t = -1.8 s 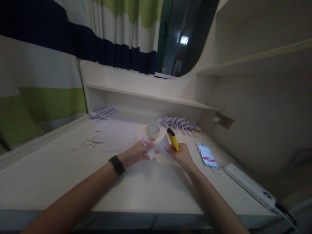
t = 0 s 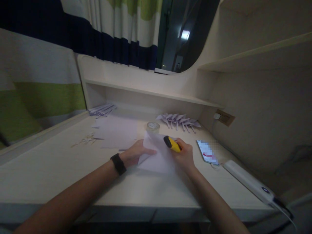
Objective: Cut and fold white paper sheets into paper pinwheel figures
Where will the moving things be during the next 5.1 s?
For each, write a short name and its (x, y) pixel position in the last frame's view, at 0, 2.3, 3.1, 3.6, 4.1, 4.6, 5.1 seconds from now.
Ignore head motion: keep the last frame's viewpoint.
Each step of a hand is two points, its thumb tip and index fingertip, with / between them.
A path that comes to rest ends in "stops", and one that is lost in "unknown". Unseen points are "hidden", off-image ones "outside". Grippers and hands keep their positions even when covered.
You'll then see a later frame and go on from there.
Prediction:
yellow utility knife: (173, 145) (185, 153) (178, 166) (175, 163) (183, 151) (186, 155) (178, 153)
white paper square: (157, 155) (153, 146) (151, 144) (152, 143) (155, 138) (149, 137) (152, 142)
left hand: (157, 153)/(160, 144) (154, 148)/(155, 143) (152, 147)/(154, 143) (149, 142)/(153, 138) (151, 145)/(155, 137) (148, 140)/(148, 135) (148, 144)/(151, 139)
right hand: (171, 147)/(171, 148) (167, 150)/(170, 146) (160, 163)/(161, 153) (161, 155)/(160, 147) (167, 142)/(166, 140) (172, 146)/(171, 141) (181, 150)/(173, 144)

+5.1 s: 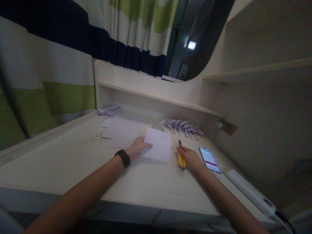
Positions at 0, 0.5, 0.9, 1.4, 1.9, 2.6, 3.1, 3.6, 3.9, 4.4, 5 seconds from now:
yellow utility knife: (181, 158) (180, 155) (182, 156) (182, 153) (182, 147) stops
white paper square: (157, 145) (159, 157) (160, 157) (161, 160) (157, 159) (152, 152) (156, 153) (161, 157) stops
wooden toothpick: hidden hidden hidden hidden (97, 138) (104, 138) (153, 147) hidden hidden hidden (163, 146)
left hand: (154, 147)/(156, 142) (153, 149)/(153, 144) (152, 151)/(152, 141) (124, 149)/(124, 152) (93, 141)/(92, 145) (105, 142)/(105, 141) (154, 149)/(155, 144) (169, 166)/(164, 160) (167, 159)/(162, 158) (167, 147)/(162, 148) (165, 147)/(163, 146)
right hand: (184, 156)/(176, 149) (183, 156)/(177, 151) (183, 153)/(177, 149) (186, 147)/(175, 144) (173, 164)/(164, 160) (158, 157)/(153, 150) (162, 146)/(160, 150) (171, 143)/(171, 145) (170, 144)/(170, 145) (168, 143)/(167, 144) (165, 148)/(161, 147)

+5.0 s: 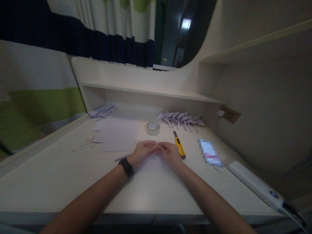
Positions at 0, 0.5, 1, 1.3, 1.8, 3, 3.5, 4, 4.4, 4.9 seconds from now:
white paper square: (154, 156) (154, 156) (154, 157) (154, 157) (154, 156) (154, 157) (154, 158) (148, 157) (146, 162) (146, 164)
left hand: (159, 146)/(158, 145) (159, 148)/(157, 145) (158, 149)/(159, 148) (158, 150)/(159, 147) (159, 148)/(157, 145) (161, 149)/(158, 145) (160, 151)/(159, 147) (144, 141)/(142, 137) (147, 146)/(146, 137) (139, 146)/(144, 140)
right hand: (160, 147)/(156, 146) (164, 149)/(158, 147) (162, 151)/(162, 151) (161, 152)/(160, 152) (164, 145)/(161, 146) (162, 145)/(160, 145) (161, 149)/(158, 147) (162, 149)/(160, 150) (159, 148)/(161, 148) (160, 148)/(162, 149)

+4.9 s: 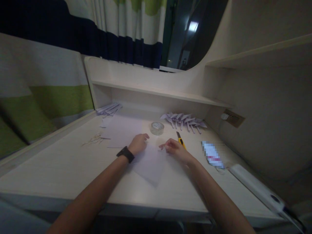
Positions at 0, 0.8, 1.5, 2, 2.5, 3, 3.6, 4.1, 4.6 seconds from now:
white paper square: (151, 162) (151, 162) (152, 164) (152, 165) (151, 159) (153, 160) (154, 156) (153, 157) (152, 160)
left hand: (144, 144)/(149, 139) (146, 147)/(149, 147) (154, 143)/(155, 143) (153, 148)/(156, 143) (155, 139)/(154, 137) (160, 142)/(160, 147) (159, 153)/(160, 149) stops
right hand: (165, 146)/(167, 148) (166, 154)/(166, 152) (164, 154)/(165, 153) (164, 155)/(164, 153) (163, 152)/(164, 151) (165, 149)/(166, 150) (167, 151)/(168, 151) (163, 149)/(165, 150) (164, 150)/(163, 151)

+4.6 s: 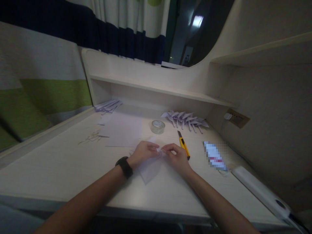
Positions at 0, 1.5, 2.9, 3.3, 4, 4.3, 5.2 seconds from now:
white paper square: (152, 161) (154, 161) (153, 157) (152, 156) (154, 155) stops
left hand: (160, 155)/(160, 148) (160, 156)/(160, 149) (158, 154)/(157, 147) (158, 154)/(156, 149) (161, 153)/(158, 147) (161, 151)/(157, 147) (151, 145)/(151, 146)
right hand: (165, 151)/(164, 151) (166, 157)/(160, 156) (161, 157)/(163, 151) (161, 159)/(163, 151) (161, 155)/(162, 150) (164, 152)/(164, 148) (162, 158)/(162, 151)

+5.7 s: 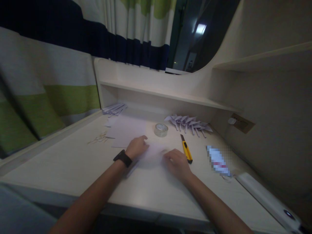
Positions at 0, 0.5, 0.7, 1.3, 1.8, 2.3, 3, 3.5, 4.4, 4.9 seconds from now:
white paper square: (154, 156) (157, 157) (158, 158) (158, 162) (160, 166) (159, 166) (159, 166) (158, 163) stops
left hand: (147, 145)/(148, 140) (151, 153)/(155, 148) (152, 154)/(157, 148) (159, 151)/(161, 142) (162, 152)/(164, 154) (161, 151)/(159, 156) (164, 154)/(164, 155) (161, 150)/(162, 154) (162, 156)/(162, 154) (160, 155)/(160, 153)
right hand: (167, 158)/(163, 159) (167, 162)/(162, 158) (169, 165)/(163, 163) (167, 172)/(165, 169) (168, 179)/(164, 171) (168, 179)/(162, 174) (163, 173)/(160, 171) (162, 174)/(160, 170) (162, 166)/(163, 159) (163, 163)/(163, 156)

